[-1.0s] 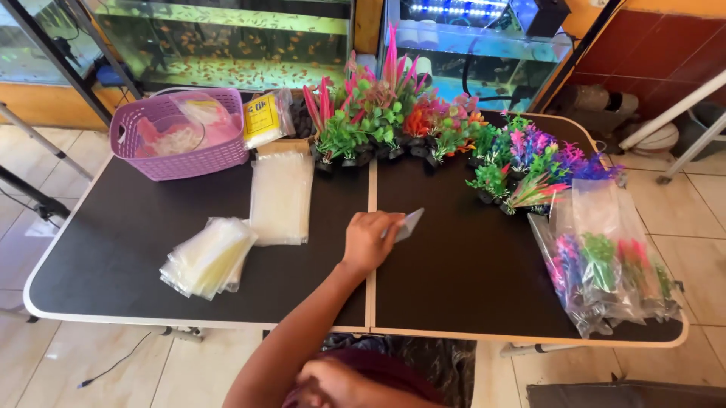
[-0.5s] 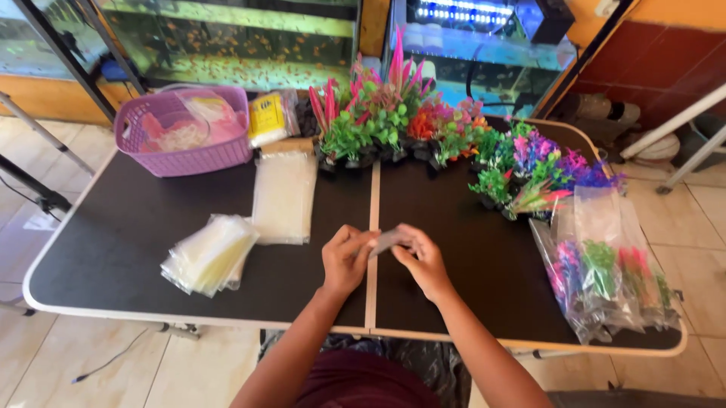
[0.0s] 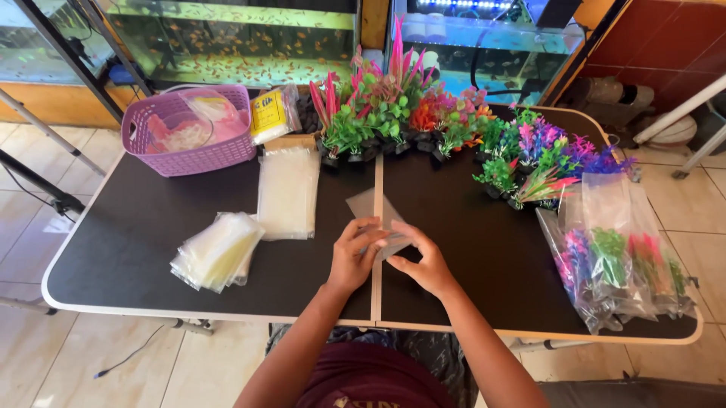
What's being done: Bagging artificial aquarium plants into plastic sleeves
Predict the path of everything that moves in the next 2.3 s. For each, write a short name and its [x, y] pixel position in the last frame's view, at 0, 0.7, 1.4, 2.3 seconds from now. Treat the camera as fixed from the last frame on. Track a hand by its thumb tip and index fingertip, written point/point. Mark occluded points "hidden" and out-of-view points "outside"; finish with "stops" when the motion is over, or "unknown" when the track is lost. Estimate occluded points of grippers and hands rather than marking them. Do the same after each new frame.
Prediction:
clear plastic sleeve: [380, 221] [400, 233] [396, 230] [389, 225]
left hand: [386, 239]/[390, 232] [380, 237]/[364, 213] [391, 250]/[387, 239] [388, 249]/[389, 241]
right hand: [385, 260]/[394, 223] [407, 238]/[404, 238] [396, 256]/[420, 214] [390, 256]/[393, 238]

